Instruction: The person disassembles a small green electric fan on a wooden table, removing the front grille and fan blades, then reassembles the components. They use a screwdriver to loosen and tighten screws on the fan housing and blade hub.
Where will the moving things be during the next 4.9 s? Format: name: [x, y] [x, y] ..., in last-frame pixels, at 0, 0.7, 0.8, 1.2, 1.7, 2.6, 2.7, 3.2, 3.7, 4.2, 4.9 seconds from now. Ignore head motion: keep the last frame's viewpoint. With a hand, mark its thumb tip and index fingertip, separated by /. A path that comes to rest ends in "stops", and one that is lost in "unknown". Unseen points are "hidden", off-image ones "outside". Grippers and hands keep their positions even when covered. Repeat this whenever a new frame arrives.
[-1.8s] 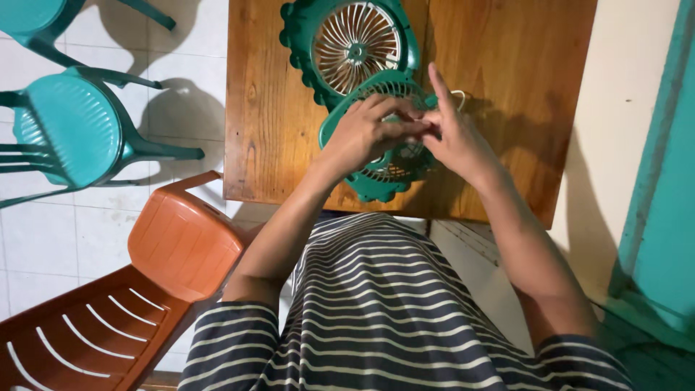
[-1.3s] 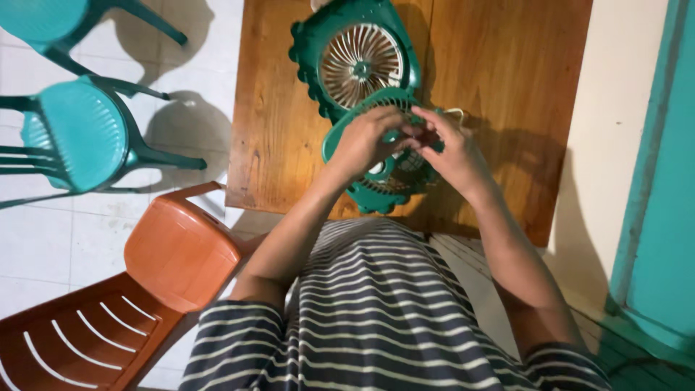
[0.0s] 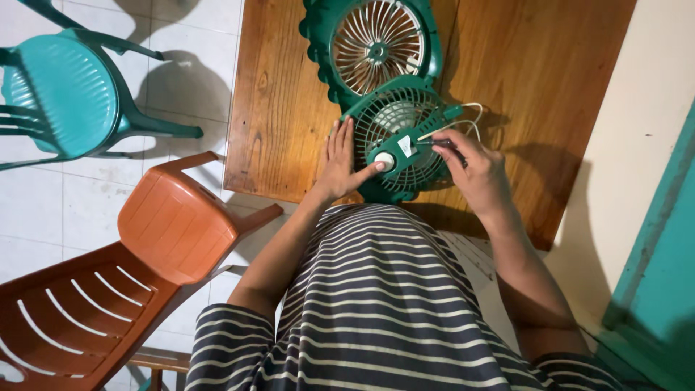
dark-handled screwdriver: [441, 142] [425, 149] [421, 156] [437, 141] [428, 149] [439, 141] [432, 144] [437, 151] [437, 151] [434, 142] [436, 141]
left hand: [381, 169]/[346, 119] [383, 169]/[348, 121] [383, 169]/[349, 120] [384, 169]/[349, 120] [384, 170]/[349, 121] [384, 168]/[349, 120] [385, 168]/[349, 120] [384, 168]/[349, 120] [385, 169]/[349, 121] [387, 170]/[352, 121] [416, 150]/[439, 130]
right hand: [432, 149]/[433, 134] [424, 161]/[426, 151] [421, 170]/[421, 160] [432, 150]/[430, 134] [426, 156]/[424, 146] [431, 148]/[430, 134] [427, 150]/[425, 136] [430, 155]/[432, 141] [429, 152]/[432, 139] [422, 148]/[425, 138] [428, 148]/[445, 91]

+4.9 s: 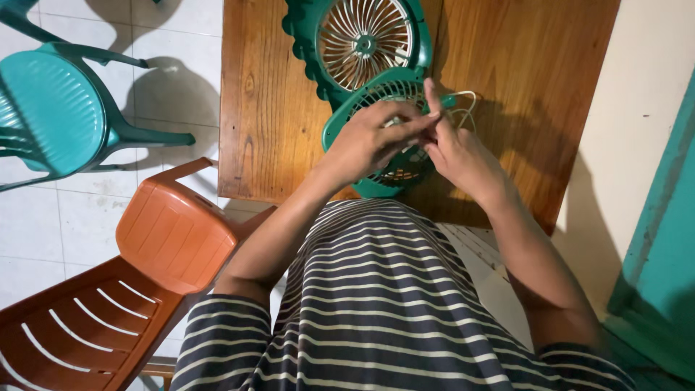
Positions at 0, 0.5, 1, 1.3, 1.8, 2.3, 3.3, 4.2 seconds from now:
small green electric fan: [376, 96] [376, 96] [376, 96] [376, 96] [379, 99] [410, 67] [441, 56] [406, 77]
dark-handled screwdriver: [428, 134] [432, 134] [431, 131] [430, 130] [458, 146] [499, 168] [492, 166] [460, 178]
left hand: [408, 144]/[430, 122] [417, 139]/[423, 119] [414, 140]/[426, 127] [416, 140]/[421, 126] [339, 133]/[329, 130] [391, 82]/[379, 90] [398, 141]/[400, 123] [403, 144]/[397, 106]
right hand: [420, 141]/[434, 82] [416, 148]/[430, 93] [419, 143]/[427, 92] [413, 149]/[426, 101] [451, 149]/[453, 139] [426, 163]/[457, 112] [516, 122]/[527, 113] [478, 135]/[484, 127]

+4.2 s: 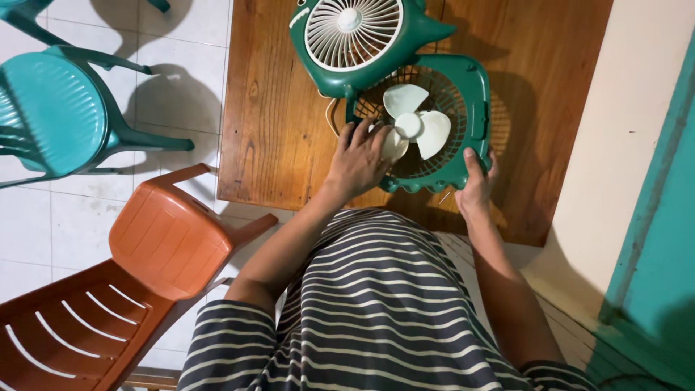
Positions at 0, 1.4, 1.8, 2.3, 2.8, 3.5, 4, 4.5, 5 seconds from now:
small green electric fan: [397, 93] [395, 96] [395, 95] [396, 94] [410, 67] [374, 120] [400, 140] [401, 138] [390, 127]
left hand: [394, 158]/[389, 121] [368, 130]/[358, 114] [389, 150]/[382, 117] [376, 134]/[377, 120] [359, 135]/[360, 119] [253, 132]/[263, 118] [257, 108]/[250, 100] outside outside
right hand: [468, 150]/[474, 143] [467, 152]/[470, 146] [466, 153]/[469, 146] [470, 149]/[475, 146] [476, 137]/[484, 126] [450, 193]/[431, 186] [482, 200]/[460, 188] [471, 205]/[468, 190] [457, 194]/[455, 176]

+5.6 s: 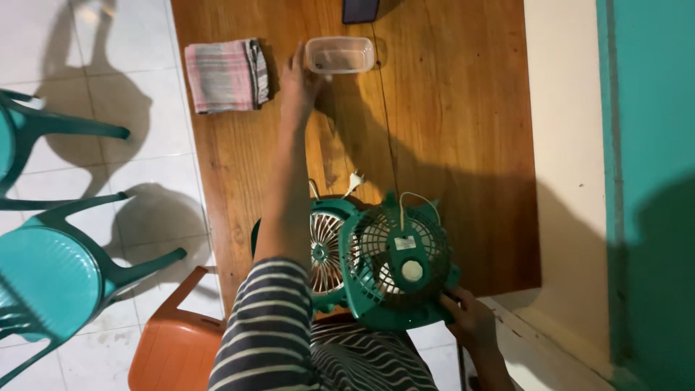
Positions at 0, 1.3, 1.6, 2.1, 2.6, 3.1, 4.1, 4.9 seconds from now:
small green electric fan: [371, 258] [360, 255] [345, 247] [354, 236] [362, 235] [357, 248] [427, 272] [426, 261]
dark-handled screwdriver: hidden [455, 277] [465, 276] [479, 274] [453, 306] [455, 292] hidden [490, 312]
clear plastic container: [340, 55] hidden hidden hidden [343, 192] stops
left hand: [324, 78]/[303, 47] [301, 280]/[292, 260] [296, 297]/[246, 293] [281, 259]/[295, 259] [305, 241]/[303, 236] [329, 260]/[317, 241] [444, 334]/[473, 317] [347, 254]/[342, 233]
right hand: [448, 315]/[443, 296] [435, 267]/[439, 261] [431, 266]/[446, 270] [455, 264]/[462, 275] [461, 264]/[460, 272] [453, 274]/[457, 268] [485, 321]/[470, 275] [543, 275]/[495, 251]

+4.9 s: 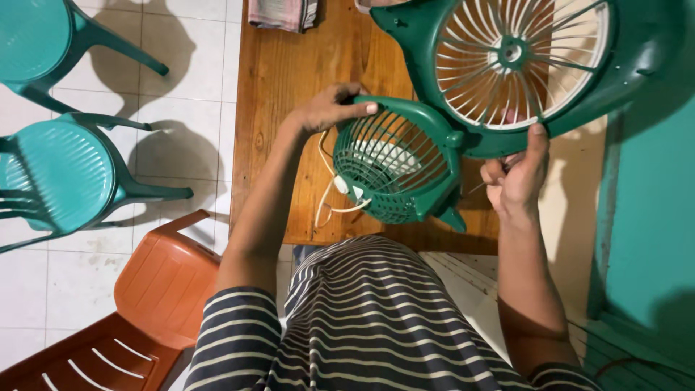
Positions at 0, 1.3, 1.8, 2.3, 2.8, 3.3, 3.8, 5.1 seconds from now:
small green electric fan: [440, 125] [377, 153] [375, 146] [372, 143] [383, 154] [386, 157] stops
dark-handled screwdriver: [491, 178] hidden [476, 160] [481, 110] [432, 101] [421, 119] hidden hidden
left hand: [371, 109]/[368, 105] [363, 121]/[343, 129] [358, 126]/[342, 138] [341, 145]/[351, 163] [365, 174]/[373, 181] [369, 192]/[363, 180] [372, 147]/[371, 128] [372, 151]/[375, 134]
right hand: [544, 129]/[504, 121] [443, 131]/[445, 137] [513, 126]/[483, 146] [482, 127]/[483, 113] [438, 106]/[434, 99] [416, 119]/[414, 114] [411, 131]/[409, 123] [399, 124]/[406, 123]

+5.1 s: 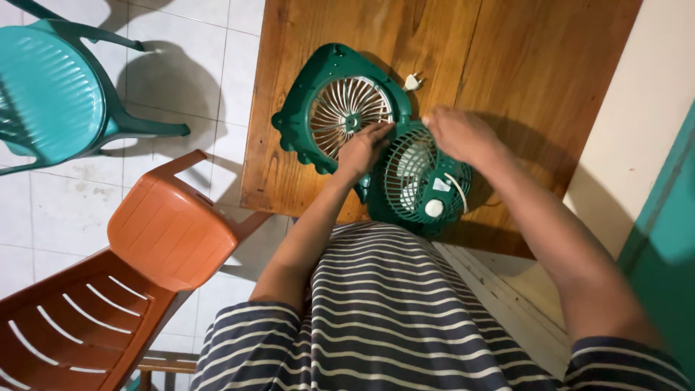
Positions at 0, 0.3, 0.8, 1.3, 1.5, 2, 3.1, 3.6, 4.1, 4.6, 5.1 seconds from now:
small green electric fan: [397, 154] [395, 155] [396, 156] [397, 153] [398, 155] [397, 157] [397, 157] [397, 157] [396, 152] [398, 159] [418, 145]
dark-handled screwdriver: hidden hidden hidden hidden hidden hidden hidden hidden [465, 132] [498, 166] [547, 137]
left hand: [387, 142]/[395, 123] [387, 143]/[395, 123] [387, 143]/[393, 123] [387, 143]/[394, 124] [388, 144]/[395, 125] [389, 143]/[396, 124] [389, 143]/[398, 125] [391, 143]/[400, 125] [391, 140]/[400, 118] [389, 142]/[393, 124] [395, 127]/[401, 107]
right hand: [426, 120]/[432, 119] [432, 128]/[433, 126] [422, 132]/[426, 120] [430, 130]/[426, 127] [433, 136]/[425, 127] [425, 129]/[428, 128] [436, 135]/[437, 134] [419, 145]/[425, 135] [479, 137]/[481, 139] [475, 154]/[490, 171] [508, 119]/[531, 144]

